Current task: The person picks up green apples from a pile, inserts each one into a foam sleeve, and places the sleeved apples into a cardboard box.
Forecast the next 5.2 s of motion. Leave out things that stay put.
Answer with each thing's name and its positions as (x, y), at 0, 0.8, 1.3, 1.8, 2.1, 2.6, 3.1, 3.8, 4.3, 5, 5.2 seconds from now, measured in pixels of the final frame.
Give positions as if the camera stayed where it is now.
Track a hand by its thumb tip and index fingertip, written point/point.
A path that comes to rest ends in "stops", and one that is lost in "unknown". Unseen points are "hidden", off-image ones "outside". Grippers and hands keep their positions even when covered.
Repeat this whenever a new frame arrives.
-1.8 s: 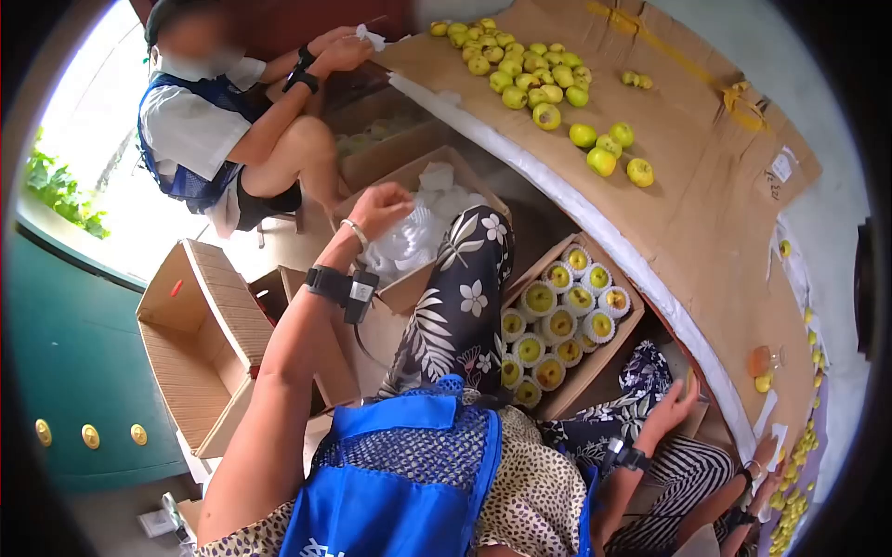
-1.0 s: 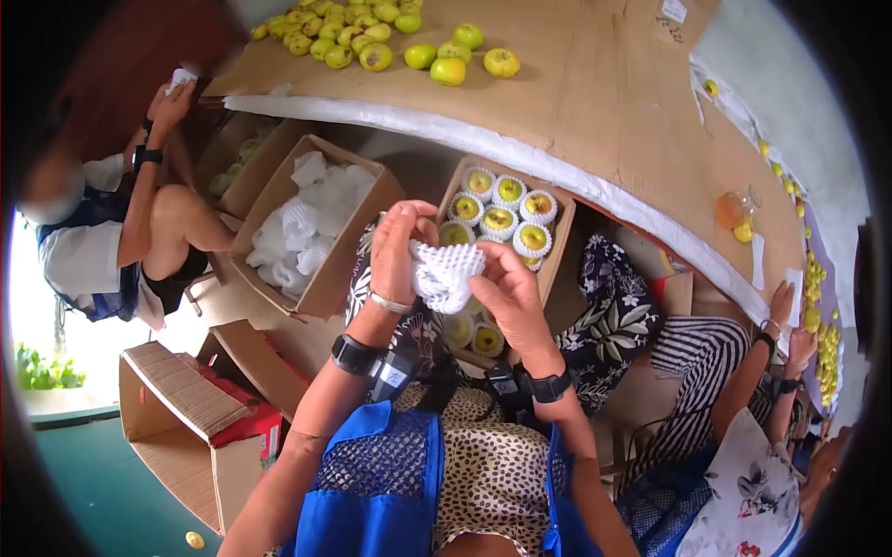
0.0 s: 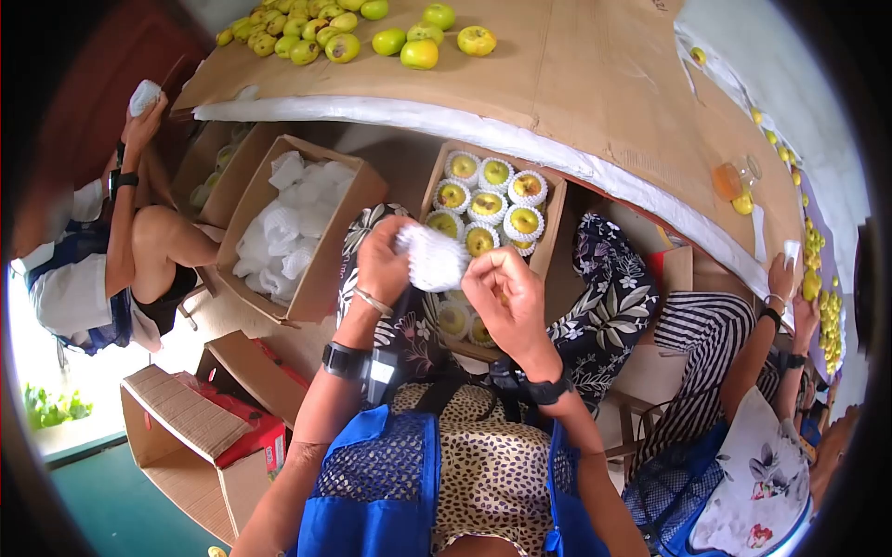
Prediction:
white foam net sleeve: (432, 258) (388, 251) (386, 250) (369, 231) (325, 229) (401, 255) (410, 273) (451, 270) (448, 253) (422, 264) (428, 251)
left hand: (415, 249)/(415, 230) (368, 245)/(365, 232) (362, 244)/(360, 232) (345, 232)/(346, 221) (311, 214)/(317, 197) (405, 227)/(385, 212) (415, 235)/(392, 228) (432, 275)/(436, 251) (403, 251)/(405, 237) (385, 243)/(394, 229) (389, 245)/(385, 223)

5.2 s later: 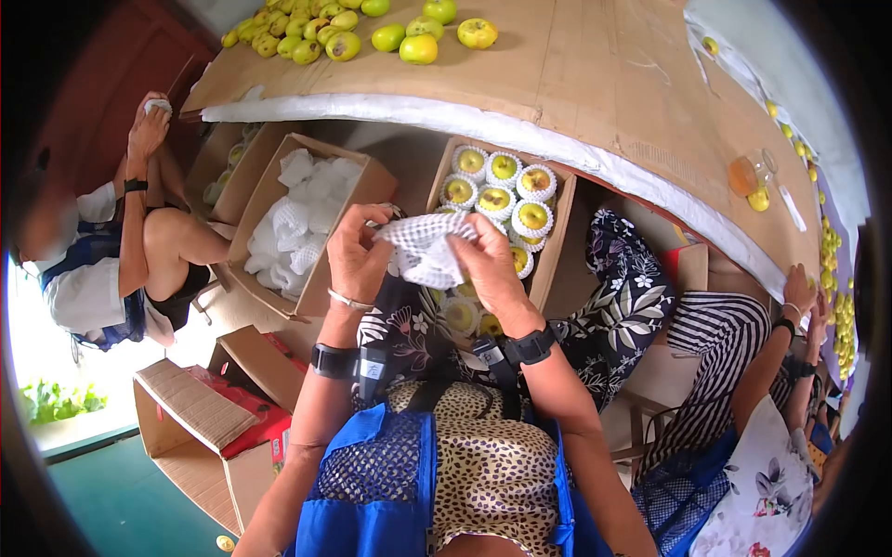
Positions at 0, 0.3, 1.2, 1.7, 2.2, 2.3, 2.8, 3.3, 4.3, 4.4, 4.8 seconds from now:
white foam net sleeve: (426, 248) (473, 213) (438, 230) (482, 235) (431, 239) (443, 264) (447, 256) (438, 254) (384, 227) (390, 226) (427, 257)
yellow-green apple with brown blemishes: (477, 32) (477, 32) (477, 32) (477, 32) (477, 32) (477, 32) (477, 32) (477, 32) (510, 57) (515, 67) (530, 205)
left hand: (387, 242)/(383, 221) (440, 250)/(430, 224) (399, 220)/(387, 194) (423, 254)/(408, 201) (436, 244)/(443, 230) (455, 274)/(453, 264) (475, 303)/(477, 281) (456, 265)/(453, 256) (379, 244)/(378, 237) (384, 240)/(382, 231) (418, 274)/(421, 242)
right hand: (446, 239)/(447, 225) (487, 210)/(500, 205) (458, 229)/(466, 217) (490, 220)/(480, 210) (466, 241)/(452, 213) (431, 259)/(433, 219) (428, 224)/(433, 218) (417, 176)/(409, 168) (516, 38)/(507, 53) (530, 47)/(510, 59) (563, 191)/(514, 180)

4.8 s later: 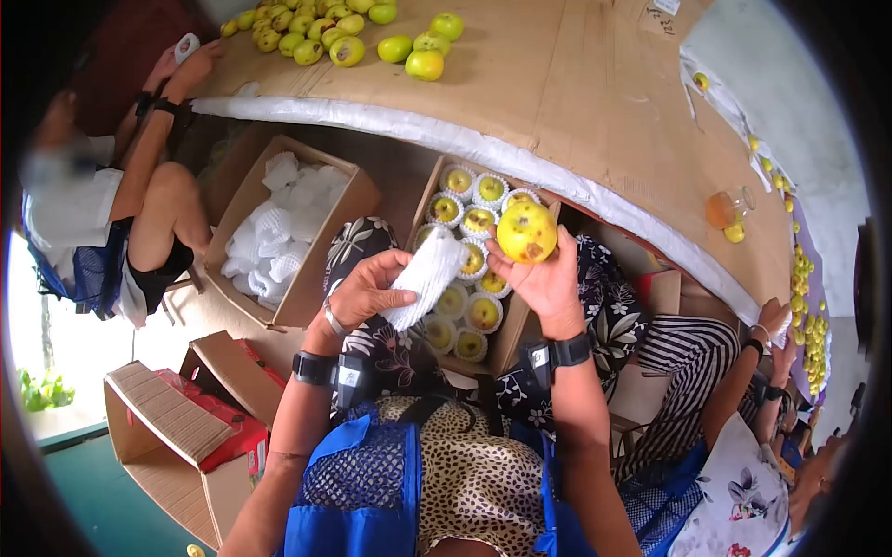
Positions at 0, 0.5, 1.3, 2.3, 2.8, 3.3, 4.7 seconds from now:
white foam net sleeve: (425, 277) (429, 297) (440, 264) (456, 253) (462, 253) (448, 273) (476, 251)
yellow-green apple with brown blemishes: (527, 233) (495, 282) (475, 282) (476, 268) (462, 257) (447, 273) (478, 249)
left hand: (416, 294)/(419, 262) (420, 310)/(422, 263) (427, 262)/(418, 259) (455, 275)/(450, 264) (463, 268)/(445, 230) (448, 283)/(439, 237) (474, 298)/(477, 278)
right hand: (560, 223)/(514, 208) (532, 268)/(479, 256) (504, 281)/(472, 261) (450, 286)/(488, 245) (464, 275)/(488, 230) (479, 265)/(478, 258) (465, 272)/(496, 233)

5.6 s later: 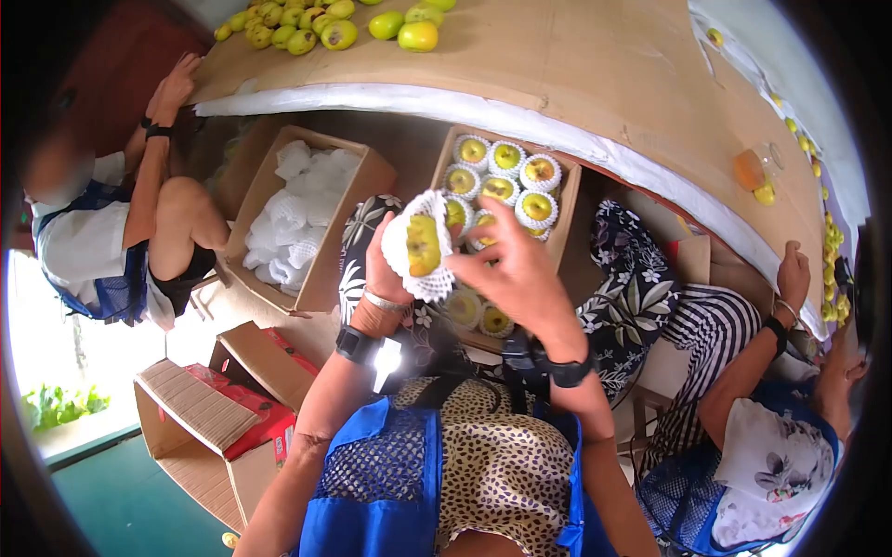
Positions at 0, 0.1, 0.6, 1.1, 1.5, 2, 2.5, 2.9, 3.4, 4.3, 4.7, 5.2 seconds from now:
white foam net sleeve: (420, 248) (417, 251) (439, 255) (437, 252) (441, 249) (446, 249) (440, 277) (441, 276) (414, 261) (412, 267) (416, 263) (399, 258)
yellow-green apple with brown blemishes: (422, 244) (420, 249) (431, 251) (430, 248) (435, 247) (442, 248) (442, 266) (444, 276) (418, 253) (412, 259) (414, 260) (402, 247)
left hand: (388, 213)/(430, 201) (388, 215)/(429, 207) (395, 218)/(430, 212) (382, 212)/(422, 204) (393, 214)/(424, 211) (419, 226)/(430, 222) (429, 238)/(438, 244) (425, 230)/(456, 229) (382, 233)/(413, 230) (386, 239)/(403, 239) (395, 243)/(402, 236) (365, 240)/(393, 225)
right hand: (453, 265)/(481, 207) (481, 244)/(503, 197) (441, 273)/(456, 229) (435, 270)/(454, 228) (441, 273)/(458, 223) (442, 265)/(455, 220) (438, 277)/(445, 232) (483, 252)/(477, 245) (471, 280)/(474, 261) (428, 295)/(436, 270) (419, 283)/(430, 268) (416, 299)/(425, 288)

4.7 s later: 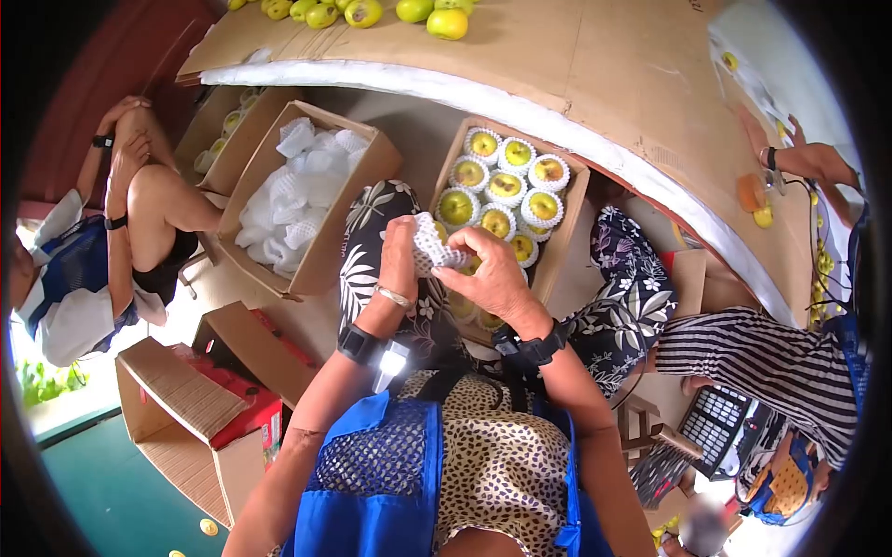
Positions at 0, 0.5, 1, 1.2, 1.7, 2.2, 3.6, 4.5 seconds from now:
white foam net sleeve: (435, 246) (416, 240) (438, 248) (439, 248) (473, 247) (456, 249) (449, 266) (445, 251)
yellow-green apple with brown blemishes: (433, 244) (420, 229) (440, 244) (443, 246) (475, 246) (456, 247) (450, 265) (447, 250)
left hand: (410, 225)/(417, 219) (381, 218)/(414, 204) (400, 224)/(432, 213) (399, 224)/(434, 214) (438, 207)/(471, 211) (452, 242)/(455, 222) (422, 223)/(459, 223) (416, 213)/(445, 218)
right hand: (441, 266)/(455, 251) (438, 282)/(450, 270) (423, 287)/(474, 206) (427, 290)/(479, 205) (456, 277)/(501, 203) (453, 291)/(504, 198) (443, 295)/(475, 214) (447, 284)/(486, 195)

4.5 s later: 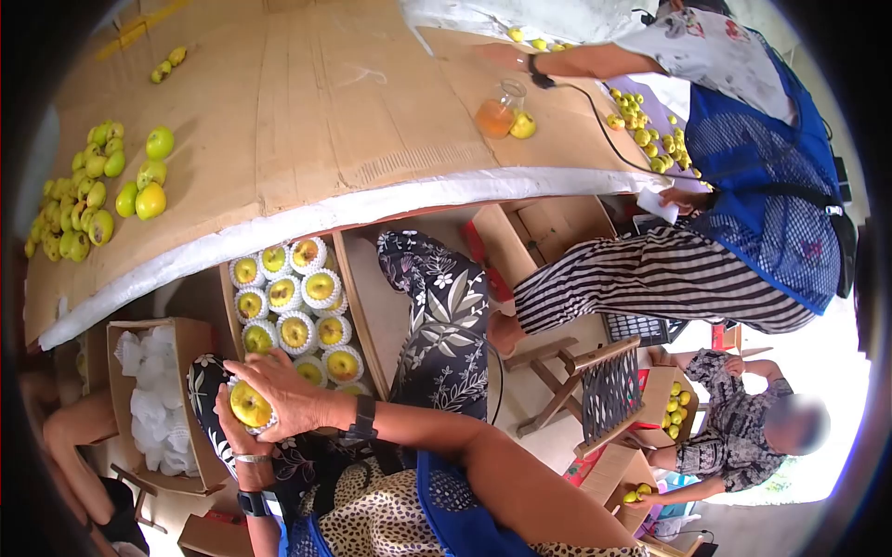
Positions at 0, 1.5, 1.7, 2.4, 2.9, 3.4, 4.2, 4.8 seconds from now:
white foam net sleeve: (251, 407) (328, 334) (329, 329) (333, 320) (329, 321) (333, 314) stops
yellow-green apple with brown blemishes: (251, 405) (329, 331) (329, 327) (332, 318) (329, 320) (332, 312) stops
left hand: (219, 388)/(241, 374) (243, 392)/(261, 381) (245, 393)/(260, 383) (248, 393)/(258, 386) (246, 398)/(259, 390) (210, 426)/(180, 412) (194, 439)/(178, 436) (200, 450)/(196, 444)
right hand: (262, 436)/(230, 363) (325, 361)/(325, 319) (322, 352)/(329, 311) (318, 344)/(334, 303) (314, 339)/(333, 301) (421, 276)/(434, 249) (416, 274)/(430, 251) (433, 255)/(445, 243)

